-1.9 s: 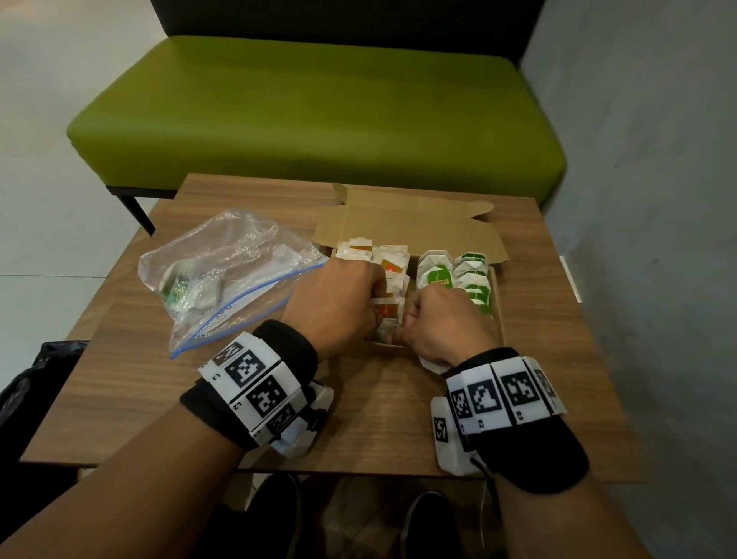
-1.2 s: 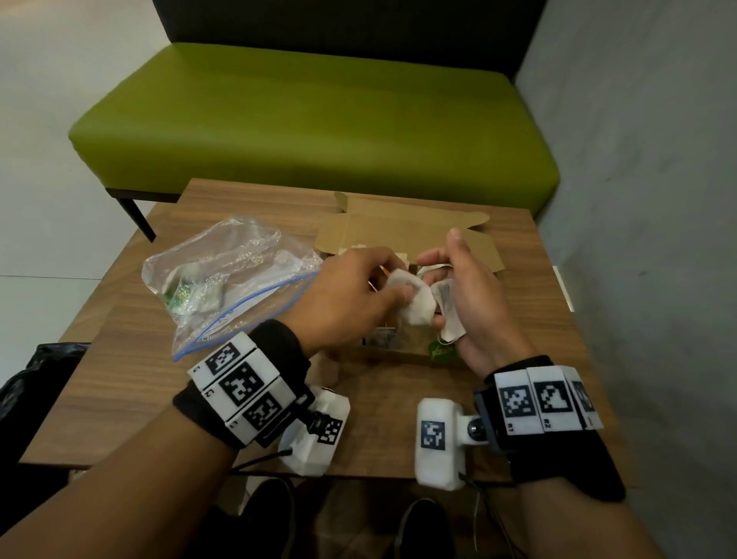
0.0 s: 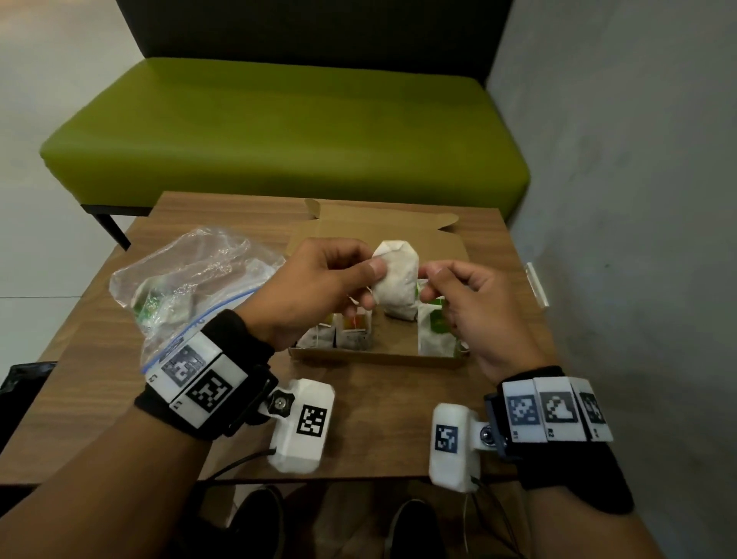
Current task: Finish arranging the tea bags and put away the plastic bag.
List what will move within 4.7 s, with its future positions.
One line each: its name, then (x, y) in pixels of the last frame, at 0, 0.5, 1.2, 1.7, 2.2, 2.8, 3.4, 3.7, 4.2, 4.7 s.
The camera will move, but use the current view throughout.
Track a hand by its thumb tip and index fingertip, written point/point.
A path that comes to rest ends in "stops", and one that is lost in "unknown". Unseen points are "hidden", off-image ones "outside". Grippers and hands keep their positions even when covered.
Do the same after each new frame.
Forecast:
white tea bag with green tag: (396, 273) (381, 255) (375, 252) (369, 251) (383, 266) (365, 273) (356, 252) (351, 248) (364, 285) (383, 272)
left hand: (381, 264)/(382, 280) (370, 246)/(376, 254) (361, 241)/(370, 241) (355, 242)/(357, 246) (389, 268)/(375, 277) (369, 272)/(375, 273) (359, 248)/(370, 244) (353, 242)/(362, 238) (365, 279)/(368, 290) (385, 257)/(400, 268)
right hand: (433, 263)/(414, 270) (407, 294)/(389, 298) (387, 289)/(370, 289) (377, 286)/(368, 296) (392, 271)/(380, 278) (403, 269)/(403, 266) (393, 276)/(391, 256) (365, 286)/(354, 298) (409, 247)/(393, 250) (391, 262)/(382, 264)

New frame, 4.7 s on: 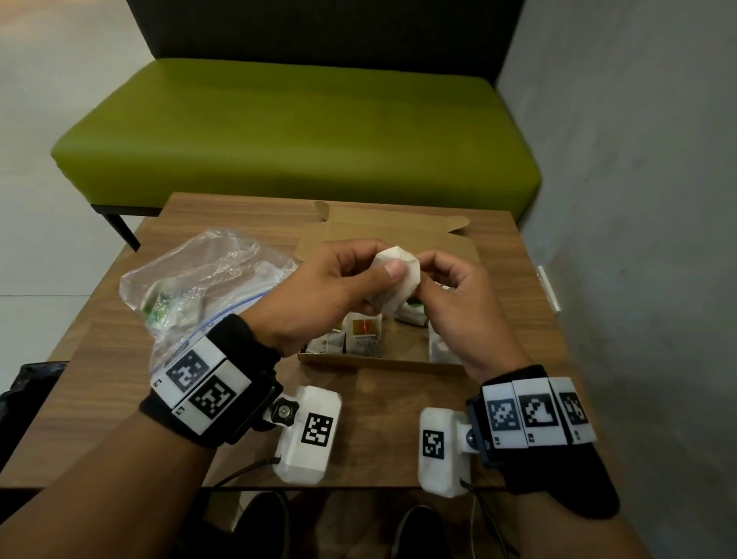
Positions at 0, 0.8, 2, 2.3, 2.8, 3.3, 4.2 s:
white tea bag with green tag: (396, 278) (377, 257) (369, 268) (373, 270) (388, 277) (423, 316) (414, 316)
left hand: (400, 264)/(414, 274) (371, 238)/(373, 238) (372, 252)/(381, 258) (376, 264)/(383, 261) (401, 285)/(397, 244) (425, 309)/(437, 288) (410, 289)/(415, 285)
right hand: (404, 267)/(395, 270) (394, 291)/(383, 277) (403, 269)/(397, 274) (389, 267)/(388, 275) (404, 275)/(412, 271) (455, 289)/(455, 289) (473, 297)/(461, 284)

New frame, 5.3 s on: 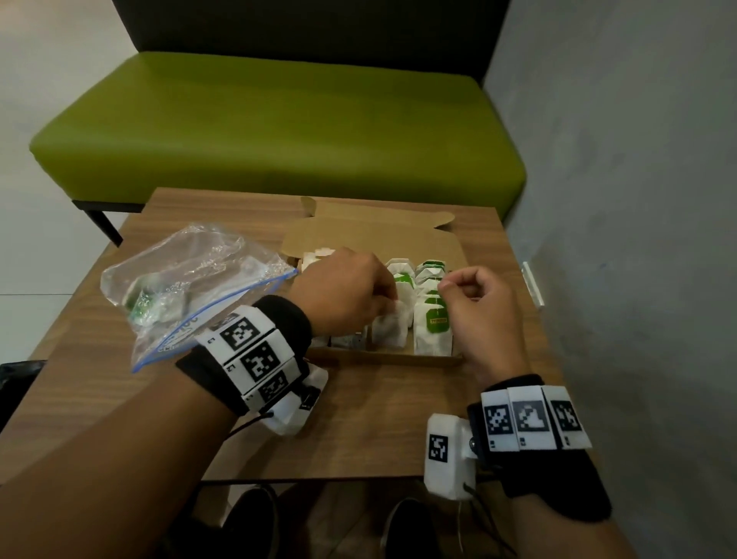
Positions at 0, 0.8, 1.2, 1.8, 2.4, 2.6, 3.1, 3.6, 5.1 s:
clear zip plastic bag with blue seal: (190, 288) (190, 288) (188, 285) (194, 283) (205, 279) (203, 277) (202, 273) (215, 249) (204, 251)
white tea bag with green tag: (154, 301) (154, 301) (154, 301) (154, 301) (208, 302) (216, 307) (240, 281) (314, 278) (386, 276)
left hand: (394, 300)/(395, 300) (319, 225)/(314, 238) (157, 274)/(146, 264) (145, 321)/(158, 312) (174, 283)/(175, 292) (162, 268)/(163, 282) (151, 266)/(146, 257) (186, 221)/(170, 200) (363, 248)/(369, 241)
right hand: (444, 280)/(443, 277) (380, 271)/(377, 274) (205, 329)/(204, 348) (201, 328)/(187, 341) (179, 309)/(207, 311) (203, 307)/(205, 307) (233, 275)/(233, 271) (309, 281)/(307, 266) (391, 272)/(385, 272)

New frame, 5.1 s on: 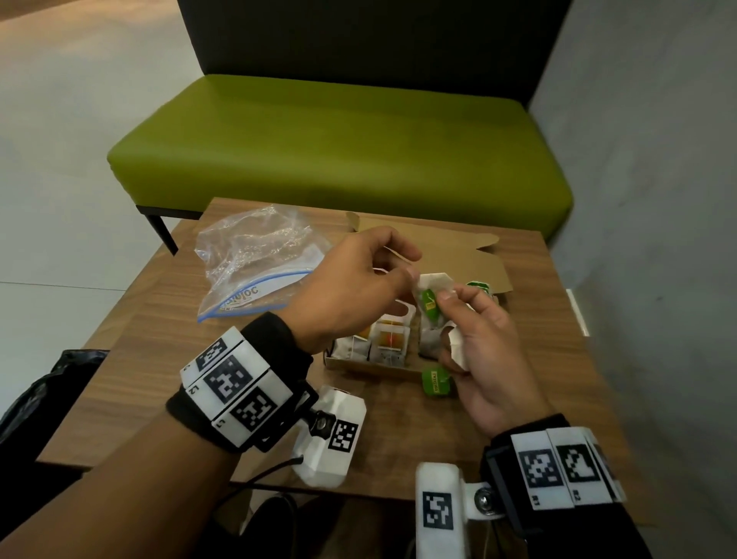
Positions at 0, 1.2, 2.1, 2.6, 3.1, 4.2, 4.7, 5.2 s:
white tea bag with green tag: (456, 347) (436, 350) (440, 340) (451, 346) (487, 358) (441, 299) (448, 275) (434, 266)
white tea bag with green tag: (434, 295) (403, 292) (401, 280) (419, 284) (452, 343) stops
left hand: (412, 266)/(418, 259) (402, 270)/(392, 255) (396, 263)/(391, 249) (412, 275)/(412, 273) (440, 333)/(438, 322) (444, 295)/(435, 276) (442, 255)/(443, 286) (429, 259)/(418, 266)
right hand: (438, 291)/(432, 290) (417, 289)/(412, 293) (413, 291)/(419, 276) (420, 295)/(415, 294) (472, 301)/(460, 308) (457, 303)/(459, 293) (437, 306)/(422, 317) (458, 300)/(442, 312)

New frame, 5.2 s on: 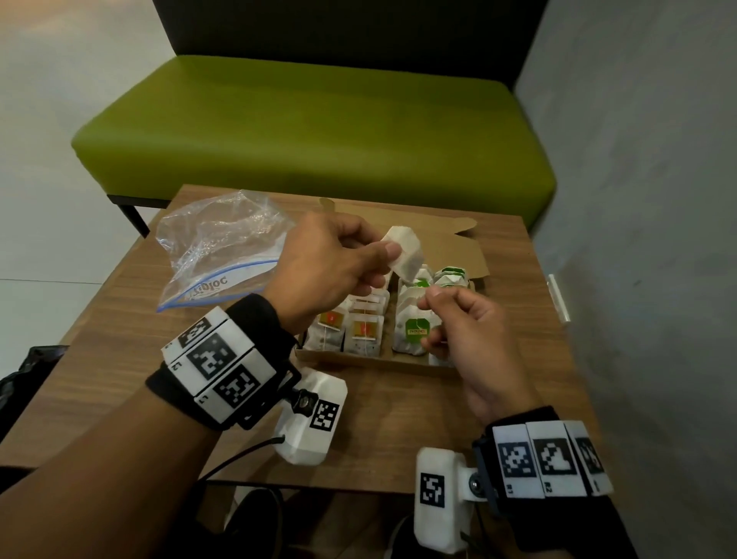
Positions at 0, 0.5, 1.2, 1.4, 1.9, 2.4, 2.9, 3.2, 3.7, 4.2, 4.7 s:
white tea bag with green tag: (404, 252) (402, 271) (399, 298) (401, 260) (366, 240) (367, 245) (394, 306) (405, 298) (405, 307) (407, 287) (408, 290)
left hand: (398, 245)/(388, 252) (388, 306)/(424, 275) (423, 285)/(413, 301) (411, 240)/(419, 272) (373, 224)/(361, 229) (375, 233)/(362, 237) (405, 298)/(390, 306) (408, 294)/(383, 311) (417, 305)/(396, 326) (402, 291)/(419, 299) (404, 286)/(411, 292)
right hand: (430, 287)/(414, 300) (418, 278)/(407, 294) (478, 255)/(464, 270) (442, 270)/(427, 279) (396, 294)/(370, 301) (418, 299)/(380, 287) (411, 285)/(401, 273) (412, 282)/(412, 265) (417, 279)/(422, 272) (407, 292)/(407, 281) (419, 291)/(422, 269)

